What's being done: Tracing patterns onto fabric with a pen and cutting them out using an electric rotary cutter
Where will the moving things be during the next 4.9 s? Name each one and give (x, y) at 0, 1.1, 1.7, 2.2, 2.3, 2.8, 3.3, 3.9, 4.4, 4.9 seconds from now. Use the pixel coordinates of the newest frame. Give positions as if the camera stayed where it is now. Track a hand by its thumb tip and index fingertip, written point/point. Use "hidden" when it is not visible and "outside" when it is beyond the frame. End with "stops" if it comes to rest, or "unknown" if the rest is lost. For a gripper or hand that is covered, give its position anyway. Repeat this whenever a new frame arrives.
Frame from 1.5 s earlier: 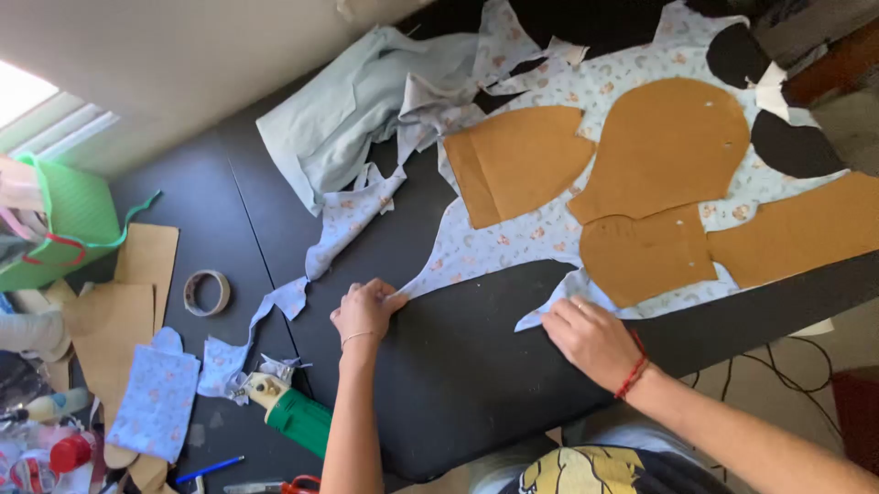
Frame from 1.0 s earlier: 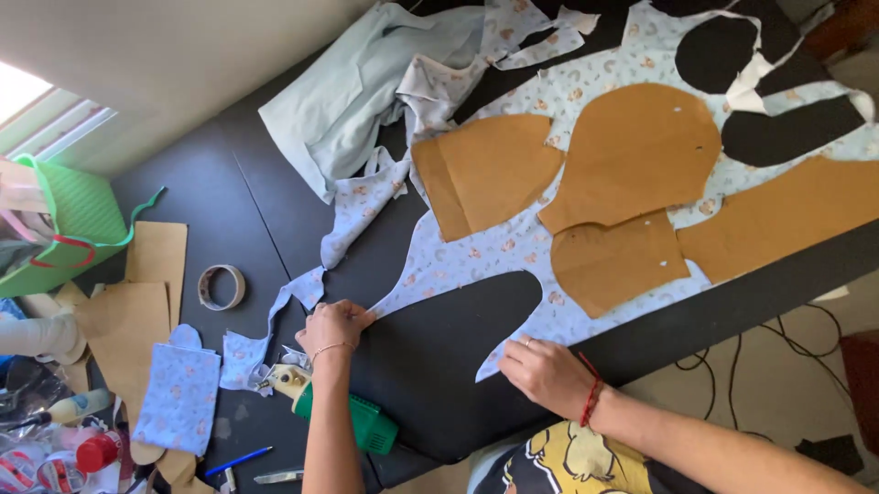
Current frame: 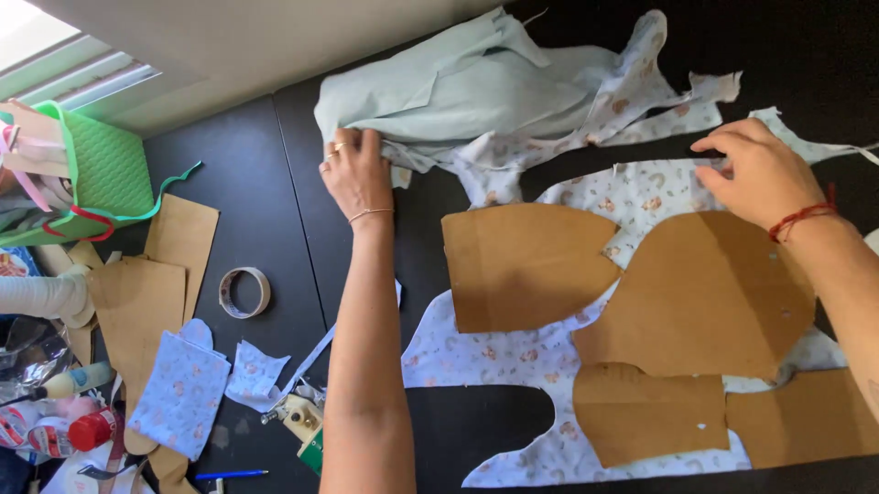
light blue printed fabric piece: (556, 343) (573, 344) (573, 344) (571, 345) (579, 337) stops
bundle of pale green fabric: (467, 99) (435, 115) stops
large rounded brown paper pattern: (707, 295) (707, 295) (744, 256) (722, 259) stops
long tapered brown paper pattern: (810, 419) (810, 419) (810, 419) (810, 419) (810, 419) (810, 419) outside outside (842, 388) (870, 397)
left hand: (376, 160)/(368, 147) (464, 290)/(468, 295) (495, 381)/(489, 367) (520, 464)/(520, 470) (531, 469)/(538, 469) (581, 473)/(578, 441) (582, 462)/(573, 435) (583, 463)/(582, 440) (581, 457)/(574, 430) (583, 455)/(576, 428)
right hand: (701, 173)/(695, 153) (825, 261)/(841, 265) (825, 282)/(858, 276) (749, 401)/(750, 387) (735, 405)/(737, 383) (723, 401)/(729, 386) (826, 447)/outside outside outside outside

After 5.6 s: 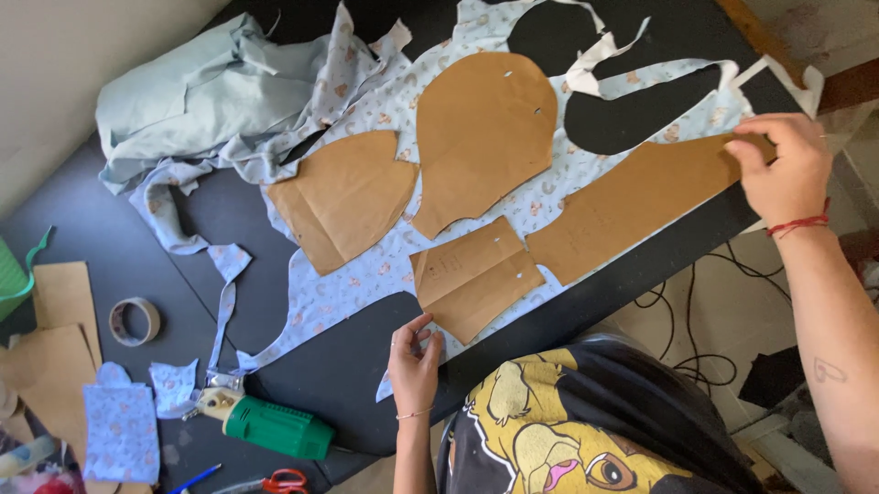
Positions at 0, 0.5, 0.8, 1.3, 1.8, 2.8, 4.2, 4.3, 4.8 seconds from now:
long tapered brown paper pattern: (639, 199) (665, 185) (666, 185) (603, 211) stops
blue pen: (196, 479) (196, 479) (196, 479) (196, 479) (196, 479) (196, 479) outside outside (747, 134)
left hand: (435, 334)/(430, 317) (439, 337)/(430, 319) (437, 338)/(428, 319) (429, 339)/(425, 320) (430, 339)/(423, 319) (205, 475)/(197, 482) (667, 215)/(669, 208) (666, 212)/(667, 209) (687, 215)/(678, 196)
right hand: (733, 138)/(741, 133) (551, 243)/(559, 222) (553, 250)/(559, 223) (524, 273)/(520, 263) (554, 240)/(539, 225) (517, 255)/(510, 237) outside outside/(873, 95) (797, 142)/(795, 143)

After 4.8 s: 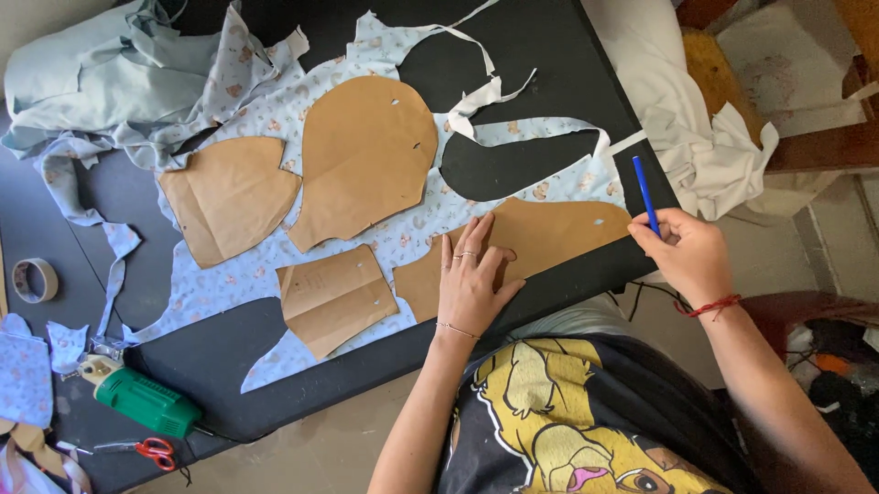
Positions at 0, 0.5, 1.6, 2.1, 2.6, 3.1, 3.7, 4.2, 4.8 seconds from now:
long tapered brown paper pattern: (519, 243) (517, 246) (496, 259) stops
blue pen: (646, 196) (649, 193) (596, 198) (691, 234) (511, 213) (594, 176) (474, 257) (459, 228) (486, 211)
left hand: (520, 281)/(508, 264) (542, 274)/(553, 248) (543, 256)/(549, 233) (539, 256)/(545, 231) (456, 300)/(452, 278) (465, 303)/(453, 275) (504, 356)/(467, 300) (499, 353)/(460, 298) (489, 360)/(459, 302)
right hand: (634, 229)/(635, 229) (632, 225)/(634, 230) (539, 204)/(540, 199) (638, 224)/(634, 229) (450, 243)/(448, 239) (531, 204)/(530, 198) (407, 317)/(402, 309) (392, 291)/(386, 286) (408, 264)/(404, 258)

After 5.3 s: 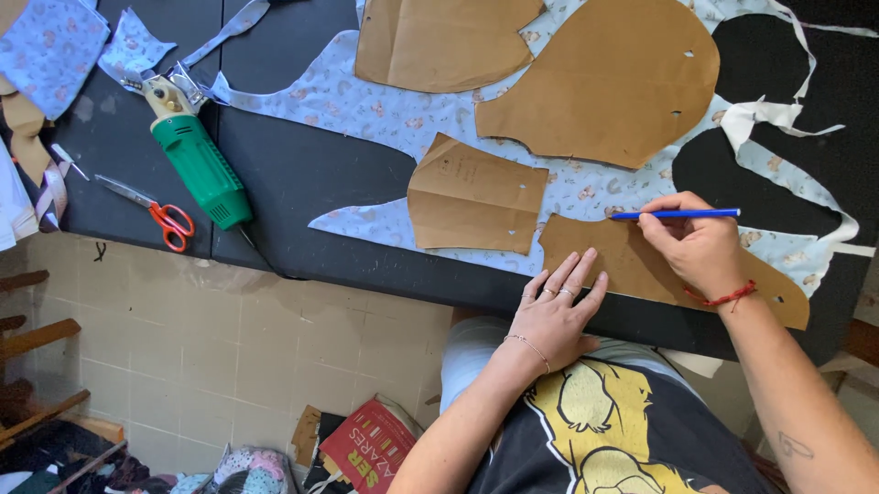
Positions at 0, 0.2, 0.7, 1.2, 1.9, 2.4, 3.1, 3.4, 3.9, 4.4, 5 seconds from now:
blue pen: (674, 214) (681, 208) (576, 154) (560, 158) (565, 165) (569, 165) (566, 165) (549, 164) (414, 209) (433, 156) (469, 115)
left hand: (592, 345)/(604, 278) (590, 344)/(604, 282) (413, 251)/(404, 237) (415, 251)/(404, 225) (412, 245)/(409, 227) (410, 246)/(413, 229) (497, 248)/(466, 191) (499, 246)/(467, 193) (499, 240)/(487, 217) (477, 235)/(460, 196) (475, 225)/(469, 183)
right hand: (644, 218)/(645, 216) (649, 209)/(649, 209) (563, 173)/(553, 166) (545, 185)/(547, 176) (552, 185)/(556, 186) (556, 188)/(560, 189) (554, 187)/(557, 186) (527, 158)/(518, 170) (403, 228)/(404, 221) (410, 177)/(411, 170) (449, 121)/(454, 114)

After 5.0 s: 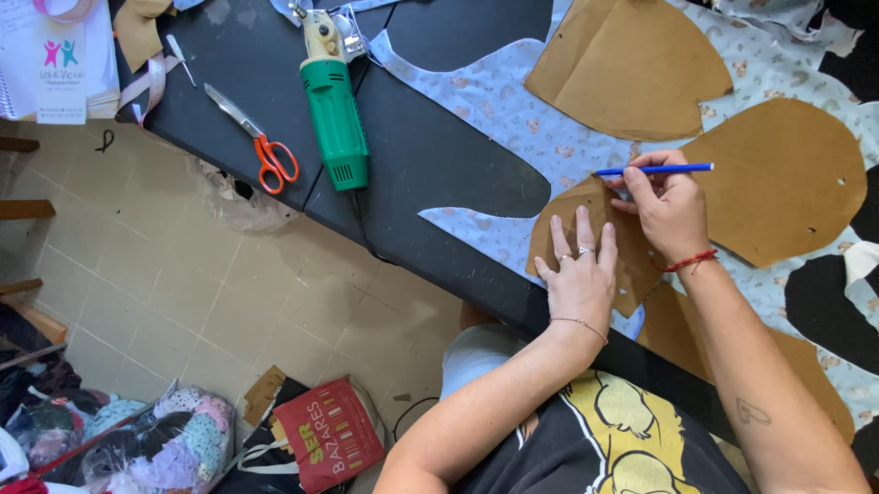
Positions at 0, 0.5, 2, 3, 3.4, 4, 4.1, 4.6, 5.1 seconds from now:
small creased brown paper pattern: (597, 240) (597, 240) (597, 240) (616, 252) (620, 249) (522, 269) (498, 274) (185, 106) outside
long tapered brown paper pattern: (762, 360) (762, 360) (762, 360) (762, 360) (745, 363) (657, 272) (540, 224) (328, 124) outside
blue pen: (652, 170) (658, 208) (705, 322) (808, 317) (798, 284) (804, 306) stops
left hand: (594, 269)/(606, 228) (608, 266)/(614, 230) (604, 270)/(615, 234) (548, 262)/(564, 242) (569, 257)/(537, 216) (467, 244)/(479, 234) (458, 214)/(463, 204) outside outside
right hand: (630, 169)/(632, 163) (648, 210)/(642, 194) (692, 318)/(690, 314) (803, 298)/(780, 311) (769, 322)/(806, 312) (672, 269)/(684, 226) (572, 211)/(574, 194) (301, 67)/(325, 56) (315, 125)/(372, 92)

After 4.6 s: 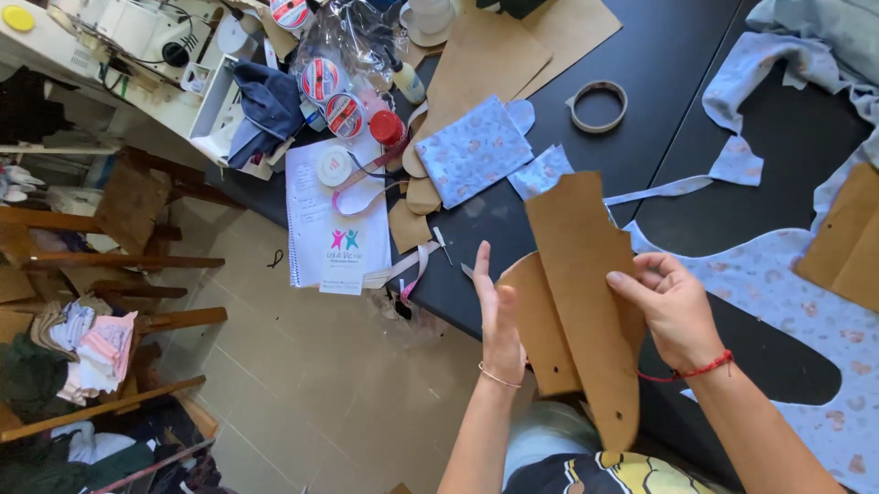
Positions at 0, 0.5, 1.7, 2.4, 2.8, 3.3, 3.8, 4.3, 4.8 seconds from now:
small creased brown paper pattern: (536, 322) (457, 84) hidden hidden hidden hidden hidden hidden hidden
long tapered brown paper pattern: (591, 302) (481, 136) stops
green electric rotary cutter: (591, 287) (591, 287) outside outside outside outside outside outside outside
left hand: (502, 288)/(487, 242) (469, 117)/(421, 36) outside outside outside outside outside outside outside
right hand: (616, 278)/(633, 267) (594, 311)/(650, 282) outside outside outside outside outside outside outside

